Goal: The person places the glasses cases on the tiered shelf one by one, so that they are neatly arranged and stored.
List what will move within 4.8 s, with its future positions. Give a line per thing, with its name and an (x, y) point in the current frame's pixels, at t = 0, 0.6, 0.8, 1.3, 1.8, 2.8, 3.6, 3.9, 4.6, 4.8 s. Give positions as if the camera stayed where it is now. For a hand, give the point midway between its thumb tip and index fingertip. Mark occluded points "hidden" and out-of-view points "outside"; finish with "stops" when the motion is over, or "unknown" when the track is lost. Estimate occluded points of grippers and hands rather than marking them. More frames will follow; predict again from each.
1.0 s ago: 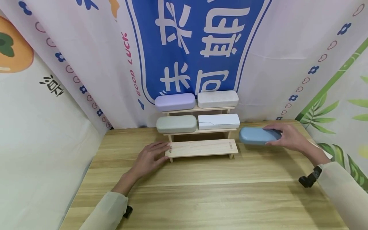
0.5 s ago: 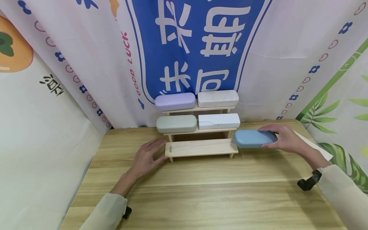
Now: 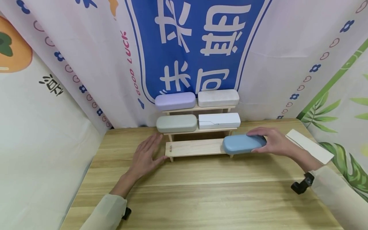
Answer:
blue glasses case: (245, 144) (231, 147) (226, 147) (219, 146) (211, 147) (197, 146) (187, 146) (185, 146) (181, 146) (180, 146)
right hand: (243, 144) (229, 146) (226, 146) (218, 146) (211, 146) (197, 146) (187, 146) (184, 146) (180, 146) (180, 146)

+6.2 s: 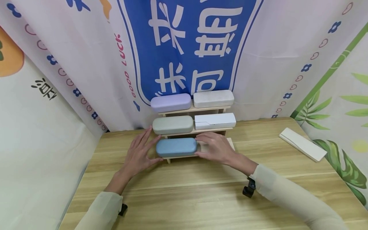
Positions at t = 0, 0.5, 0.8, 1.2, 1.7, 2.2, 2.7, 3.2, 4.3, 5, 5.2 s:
right hand: (190, 146) (204, 144) (212, 142) (225, 138) (237, 138) (245, 139) (256, 140) (268, 139) (285, 141) (290, 143) (290, 144)

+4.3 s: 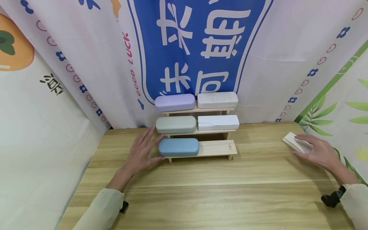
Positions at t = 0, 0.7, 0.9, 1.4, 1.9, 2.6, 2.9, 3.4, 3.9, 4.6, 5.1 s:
flat off-white glasses case: (306, 148) (306, 149) (305, 150) (304, 151) (304, 152) (299, 152) (295, 151) (288, 148) (280, 148) (273, 147) (264, 147)
right hand: (288, 145) (293, 147) (293, 148) (292, 151) (292, 152) (288, 152) (285, 151) (278, 149) (271, 148) (264, 148) (256, 148)

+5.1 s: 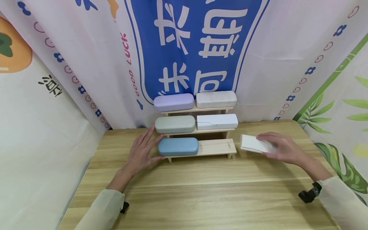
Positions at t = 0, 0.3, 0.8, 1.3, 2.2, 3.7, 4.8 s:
flat off-white glasses case: (263, 145) (259, 145) (251, 145) (245, 146) (233, 146) (222, 145) (220, 144)
right hand: (255, 146) (251, 146) (245, 147) (239, 147) (227, 148) (216, 147) (214, 146)

